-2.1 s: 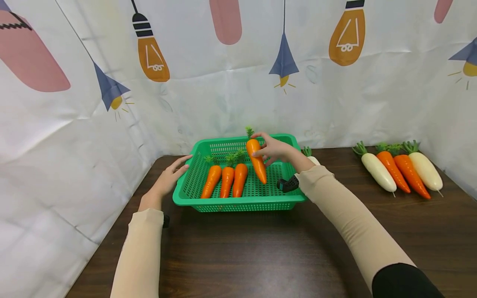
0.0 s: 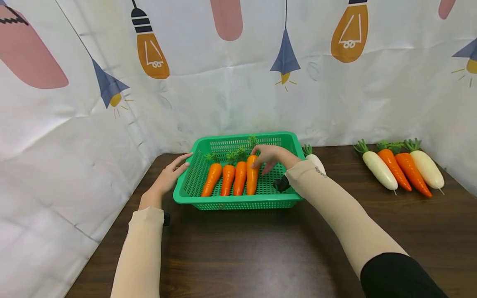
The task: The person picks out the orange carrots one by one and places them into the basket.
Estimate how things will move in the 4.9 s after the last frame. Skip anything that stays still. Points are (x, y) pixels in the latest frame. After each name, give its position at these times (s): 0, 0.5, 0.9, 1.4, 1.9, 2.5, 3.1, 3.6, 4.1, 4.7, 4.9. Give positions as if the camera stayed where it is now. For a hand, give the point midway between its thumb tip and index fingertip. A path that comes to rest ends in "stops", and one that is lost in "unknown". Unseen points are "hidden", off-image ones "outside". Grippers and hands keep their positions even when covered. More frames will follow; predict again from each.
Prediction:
right hand: (243, 161) (245, 163) (246, 164) (247, 165) (249, 163) (255, 156) (277, 145) (298, 144) (326, 141) (363, 138) (373, 138)

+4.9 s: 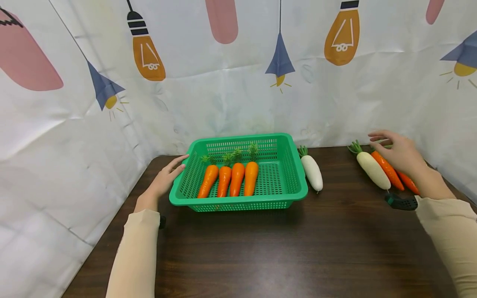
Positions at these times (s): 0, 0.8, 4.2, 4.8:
deep orange carrot: (408, 180) (408, 180) hidden (376, 153)
right hand: (366, 139) (394, 153) unknown

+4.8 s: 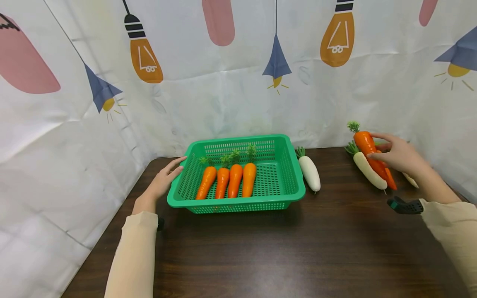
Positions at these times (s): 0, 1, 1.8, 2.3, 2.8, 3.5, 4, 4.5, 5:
deep orange carrot: (371, 152) (333, 148) (311, 149) (298, 147) (285, 142) (269, 142) (263, 141) (258, 142) (259, 146)
right hand: (367, 144) (329, 137) (307, 138) (293, 137) (281, 132) (264, 133) (258, 132) (253, 134) (253, 135)

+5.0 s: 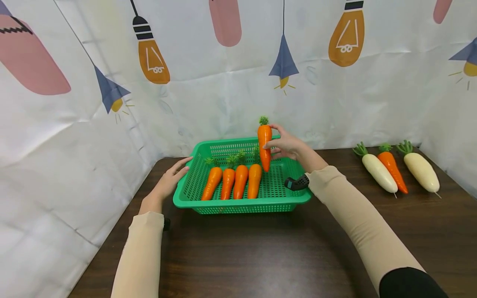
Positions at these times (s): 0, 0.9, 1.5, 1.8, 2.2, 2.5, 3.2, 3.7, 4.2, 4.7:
deep orange carrot: (265, 147) (266, 159) (267, 171) (264, 178) stops
right hand: (259, 136) (254, 149) (255, 160) (257, 168) (257, 170) (257, 169) (257, 168) (259, 166) (260, 159) (267, 153)

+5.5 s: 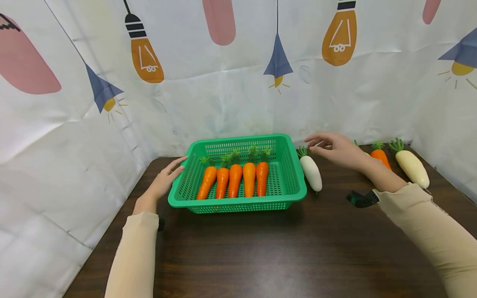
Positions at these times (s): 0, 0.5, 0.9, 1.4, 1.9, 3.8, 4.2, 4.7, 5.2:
right hand: (302, 145) (326, 144) (347, 144) (366, 150) (377, 156) unknown

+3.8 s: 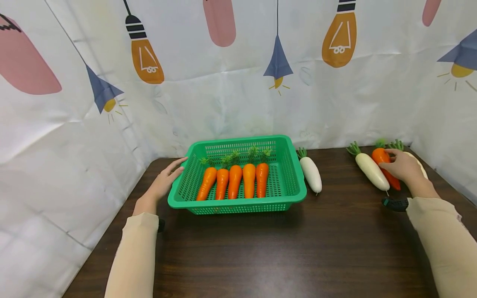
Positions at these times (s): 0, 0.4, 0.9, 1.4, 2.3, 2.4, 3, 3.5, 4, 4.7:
deep orange carrot: hidden (388, 165) (389, 159) (381, 156) (362, 150) (358, 151) (334, 154) (315, 152) (302, 151) (287, 143)

